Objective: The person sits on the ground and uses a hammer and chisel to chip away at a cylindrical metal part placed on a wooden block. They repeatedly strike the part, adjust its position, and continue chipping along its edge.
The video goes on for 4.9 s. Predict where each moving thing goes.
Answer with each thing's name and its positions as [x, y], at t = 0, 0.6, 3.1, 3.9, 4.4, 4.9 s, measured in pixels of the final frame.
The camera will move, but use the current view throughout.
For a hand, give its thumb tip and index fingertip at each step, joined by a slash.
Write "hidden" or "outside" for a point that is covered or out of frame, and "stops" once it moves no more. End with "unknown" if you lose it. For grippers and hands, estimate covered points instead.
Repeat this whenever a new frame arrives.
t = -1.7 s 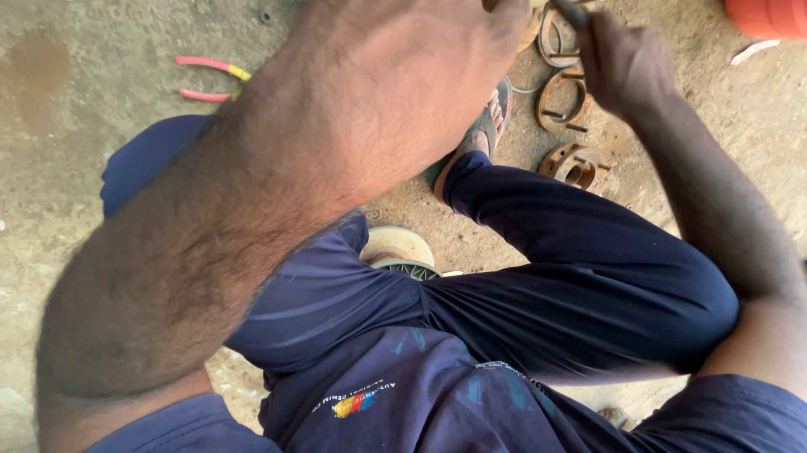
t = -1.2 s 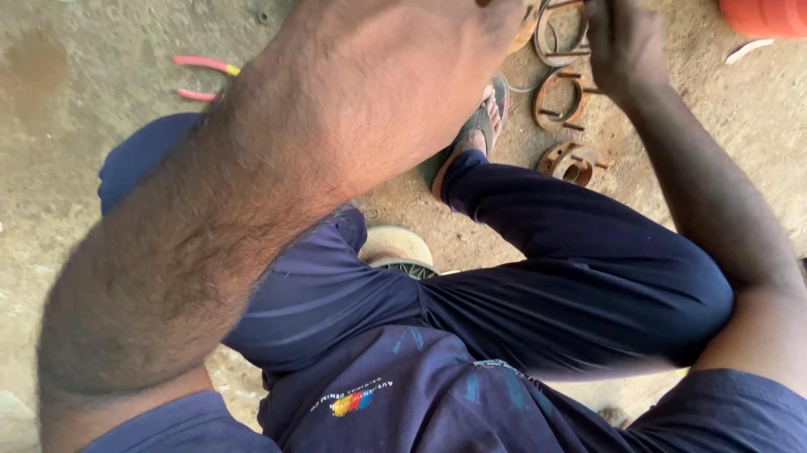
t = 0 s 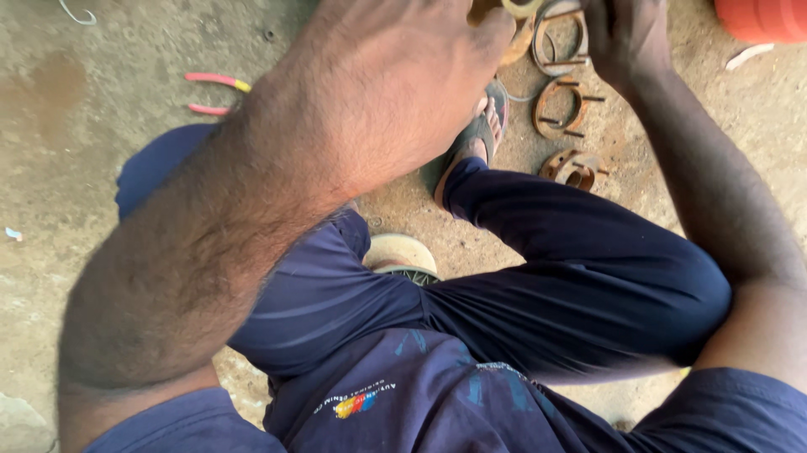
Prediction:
flat dark metal chisel bar: hidden [574, 3] hidden hidden [531, 23] [564, 22]
left hand: [465, 61]/[480, 22] [469, 49]/[479, 7] [469, 80]/[491, 30] [471, 94]/[491, 39] [480, 113]/[497, 46] [484, 130]/[500, 46]

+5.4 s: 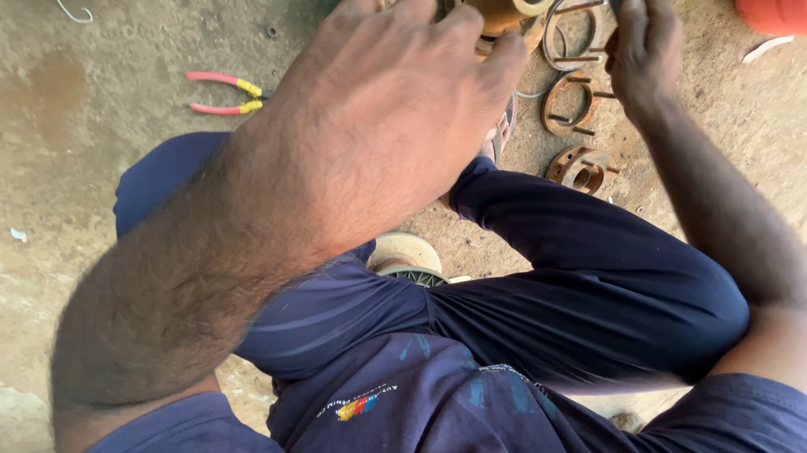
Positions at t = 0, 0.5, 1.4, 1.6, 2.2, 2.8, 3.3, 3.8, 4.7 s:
flat dark metal chisel bar: [615, 5] [572, 14] [571, 11] [580, 4] outside outside [567, 10] [565, 6] [551, 16]
rusty flanged cylindrical metal part: [509, 18] [508, 16] [505, 16] [504, 17] [508, 16] [512, 11] [509, 6] [512, 9] outside
left hand: [467, 99]/[482, 43] [477, 100]/[492, 41] [478, 101]/[492, 40] [477, 93]/[501, 33] [485, 91]/[509, 25] [482, 87]/[509, 25] [484, 92]/[501, 34] [491, 88]/[495, 39] [506, 100]/[535, 15]
right hand: [630, 3]/[609, 4] [573, 38]/[569, 44] [577, 36]/[571, 48] [578, 21]/[570, 43] [574, 18]/[567, 30] [586, 19]/[583, 33] [576, 25]/[573, 23] [573, 9]/[565, 15] [574, 49]/[581, 35]

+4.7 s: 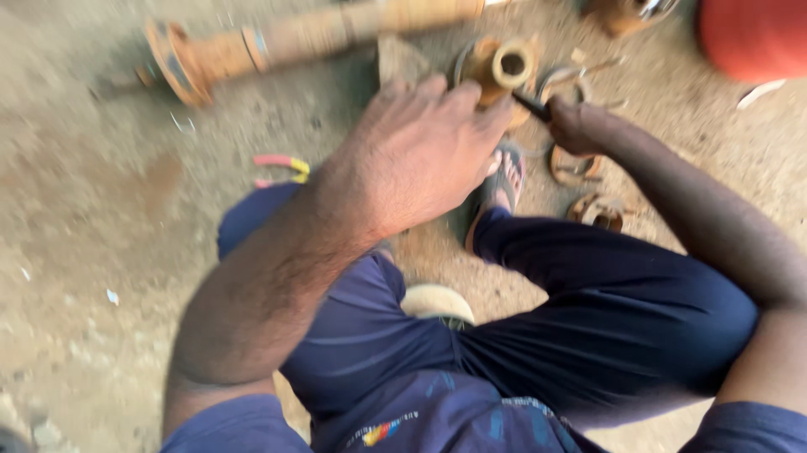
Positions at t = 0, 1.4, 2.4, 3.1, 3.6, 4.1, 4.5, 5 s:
flat dark metal chisel bar: [532, 106] outside hidden hidden hidden [623, 32] [560, 49] [519, 44]
rusty flanged cylindrical metal part: [499, 70] [558, 32] outside [555, 45] [530, 59] outside [534, 6] outside
left hand: [484, 151]/[494, 100] [556, 51]/[556, 23] [591, 98]/[584, 64] [557, 58]/[567, 10] [527, 53]/[526, 14] [497, 36]/outside [490, 44]/outside [484, 44]/outside
right hand: [555, 126]/[559, 116] [806, 5]/outside outside outside [621, 10]/outside [630, 26]/[634, 21] [581, 39]/[584, 39] [532, 64]/[534, 72]

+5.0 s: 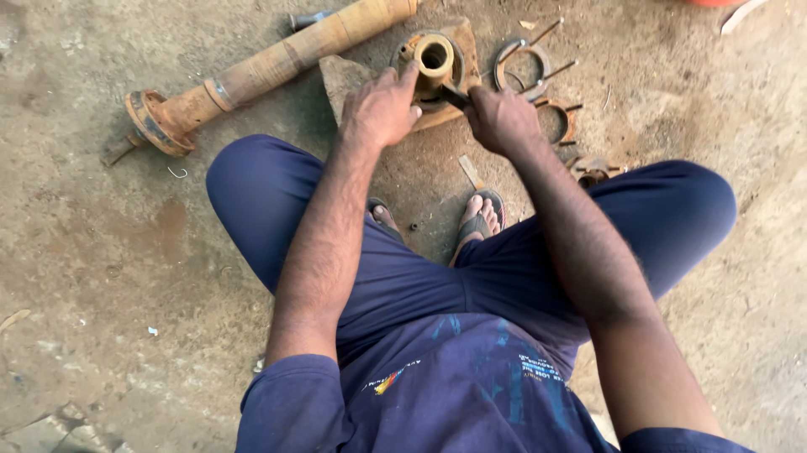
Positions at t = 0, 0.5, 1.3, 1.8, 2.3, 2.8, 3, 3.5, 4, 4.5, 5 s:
flat dark metal chisel bar: [455, 97] [451, 101] [497, 73] [488, 82] [491, 71] [497, 67] [463, 102] [460, 105] [459, 104] [459, 95] [471, 82]
right hand: [471, 107]/[479, 111] [457, 130]/[471, 120] [482, 113]/[499, 95] [476, 109]/[484, 102] [482, 103]/[487, 107] [487, 101]/[489, 104] [465, 120]/[474, 123] [466, 118]/[476, 122] [463, 120]/[474, 122] [462, 115]/[472, 120] [467, 109]/[474, 116]

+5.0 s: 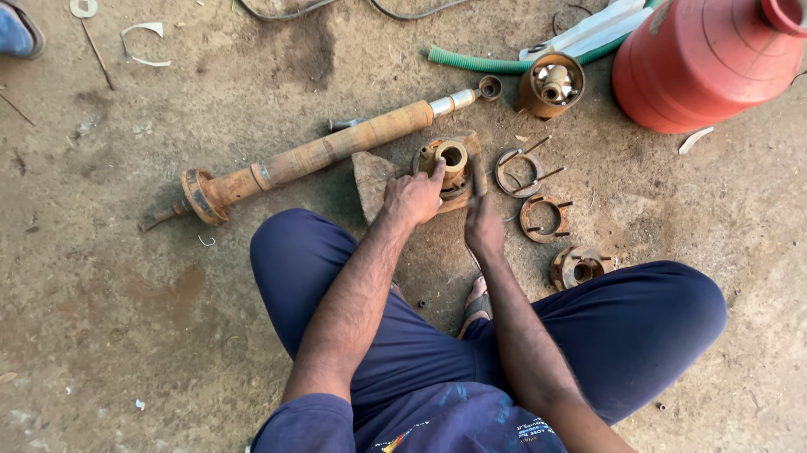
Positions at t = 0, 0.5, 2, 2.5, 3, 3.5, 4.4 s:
flat dark metal chisel bar: [479, 177] [483, 176] [499, 162] [494, 166] [496, 163] [494, 169] [469, 207]
right hand: [474, 199]/[479, 205] [476, 201]/[480, 209] [493, 190]/[492, 195] [489, 192]/[488, 198] [492, 190]/[490, 191] [490, 195]/[488, 199] [477, 219]/[474, 236]

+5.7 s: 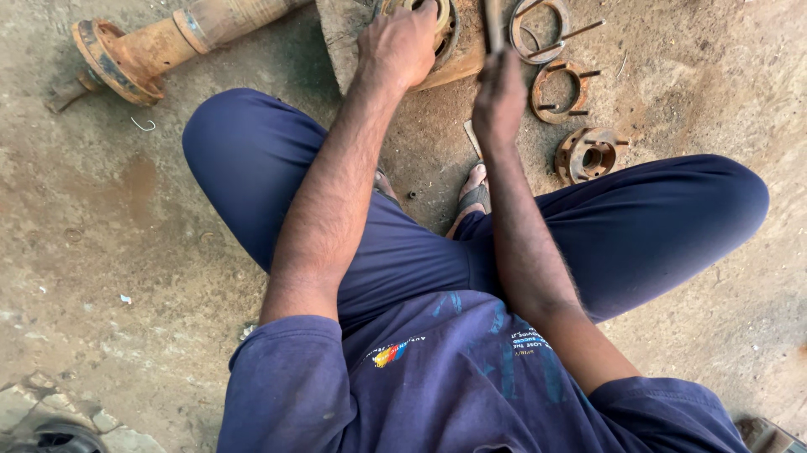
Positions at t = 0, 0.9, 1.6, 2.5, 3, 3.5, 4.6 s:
flat dark metal chisel bar: [494, 25] [502, 23] [454, 59] [455, 54] [463, 52] [470, 63] [477, 44]
left hand: [421, 39]/[422, 12] [411, 18]/outside [408, 13]/outside [408, 18]/outside [412, 21]/outside [410, 21]/outside [410, 14]/outside
right hand: [488, 62]/[489, 64] [490, 64]/[484, 69] [460, 83]/[461, 96] [481, 65]/[476, 74] [488, 65]/[486, 70] [493, 75]/[490, 74] [495, 66]/[498, 70]

